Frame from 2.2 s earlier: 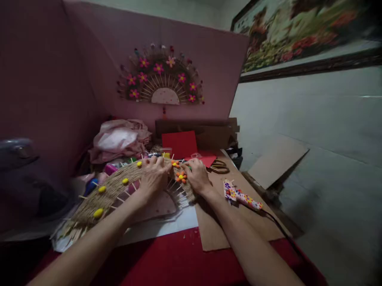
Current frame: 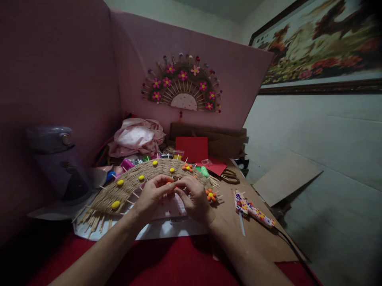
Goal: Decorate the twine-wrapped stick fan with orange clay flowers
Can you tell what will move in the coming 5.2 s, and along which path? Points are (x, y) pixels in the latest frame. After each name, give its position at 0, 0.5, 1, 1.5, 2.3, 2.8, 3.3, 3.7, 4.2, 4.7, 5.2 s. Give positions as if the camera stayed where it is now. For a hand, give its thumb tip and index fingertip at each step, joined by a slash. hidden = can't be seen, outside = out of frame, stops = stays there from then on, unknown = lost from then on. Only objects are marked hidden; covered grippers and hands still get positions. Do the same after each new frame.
orange clay lump: (169, 185) (168, 187) hidden hidden hidden (164, 199) stops
left hand: (176, 184)/(173, 182) (175, 188)/(171, 185) (175, 191)/(171, 189) (175, 183)/(173, 184) (177, 185)/(174, 190) (175, 181)/(171, 193) (177, 185)/(174, 194) (176, 183)/(177, 186) (177, 185)/(176, 191) (175, 182)/(172, 191) (177, 183)/(171, 193)

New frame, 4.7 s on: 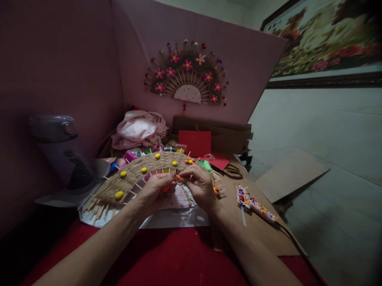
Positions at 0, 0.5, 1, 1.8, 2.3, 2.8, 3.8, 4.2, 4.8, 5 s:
small orange clay petal: (178, 177) (179, 177) (180, 178) (179, 177) (180, 177) (180, 177) (180, 177) (182, 177) (188, 163) (188, 162)
left hand: (178, 174)/(174, 183) (179, 175)/(173, 185) (179, 175)/(173, 185) (177, 174)/(173, 183) (178, 175)/(173, 185) (178, 176)/(175, 183) (179, 174)/(177, 183) (183, 178)/(180, 180) (187, 165)/(184, 169) (188, 164)/(185, 168)
right hand: (180, 178)/(181, 178) (179, 179)/(180, 178) (180, 179)/(181, 178) (180, 178)/(182, 178) (180, 178)/(181, 177) (181, 177)/(181, 177) (183, 176)/(181, 177) (203, 160)/(197, 162) (209, 157)/(205, 163) (206, 158)/(204, 165)

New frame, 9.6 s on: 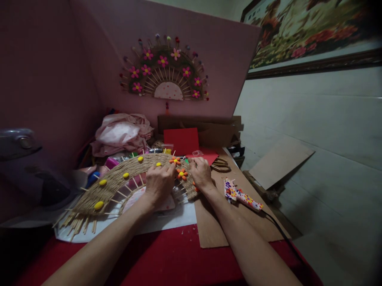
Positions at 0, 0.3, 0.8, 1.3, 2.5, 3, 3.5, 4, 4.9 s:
left hand: (173, 171)/(174, 168) (174, 170)/(175, 166) (172, 169)/(176, 164) (172, 171)/(171, 172) (171, 174)/(176, 166) (169, 173)/(174, 166) (167, 167)/(166, 166) (169, 168)/(172, 161) (163, 167)/(161, 155)
right hand: (190, 158)/(189, 163) (190, 158)/(189, 163) (190, 158)/(189, 163) (190, 158)/(189, 163) (189, 159)/(189, 164) (189, 159)/(189, 163) (190, 159)/(189, 163) (189, 158)/(189, 163) (178, 164)/(175, 164)

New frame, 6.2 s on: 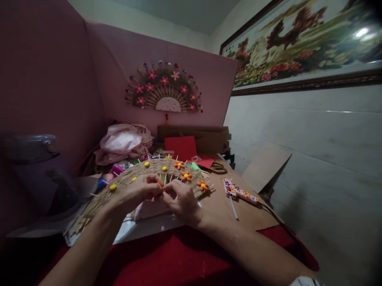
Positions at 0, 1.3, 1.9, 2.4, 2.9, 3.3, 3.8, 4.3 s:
orange clay lump: (160, 187) (159, 181) (159, 181) (154, 196) (152, 188) (154, 191) (156, 195) hidden
left hand: (163, 191)/(162, 188) (165, 184)/(165, 180) (166, 183)/(164, 180) (163, 192)/(163, 187) (164, 176)/(158, 185) (168, 179)/(163, 186) (169, 180)/(160, 190) (163, 175)/(163, 177)
right hand: (164, 192)/(163, 194) (168, 186)/(167, 186) (165, 186)/(164, 185) (164, 191)/(164, 191) (171, 179)/(170, 178) (168, 182)/(172, 182) (168, 183)/(169, 182) (169, 190)/(160, 178)

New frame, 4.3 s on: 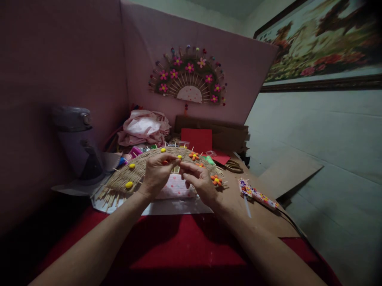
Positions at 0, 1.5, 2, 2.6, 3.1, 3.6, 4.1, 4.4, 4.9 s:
left hand: (180, 160)/(179, 162) (183, 160)/(181, 161) (187, 163)/(182, 166) (188, 163)/(184, 165) (189, 164)/(184, 166) (185, 161)/(182, 163) (185, 161)/(180, 170) (180, 157)/(187, 167) (181, 163)/(185, 162)
right hand: (183, 176)/(176, 163) (191, 160)/(190, 175) (185, 167)/(186, 177) (191, 163)/(185, 179) (186, 166)/(182, 180) (185, 167)/(183, 180) (182, 171)/(185, 162) (184, 169)/(186, 167) (190, 167)/(184, 163)

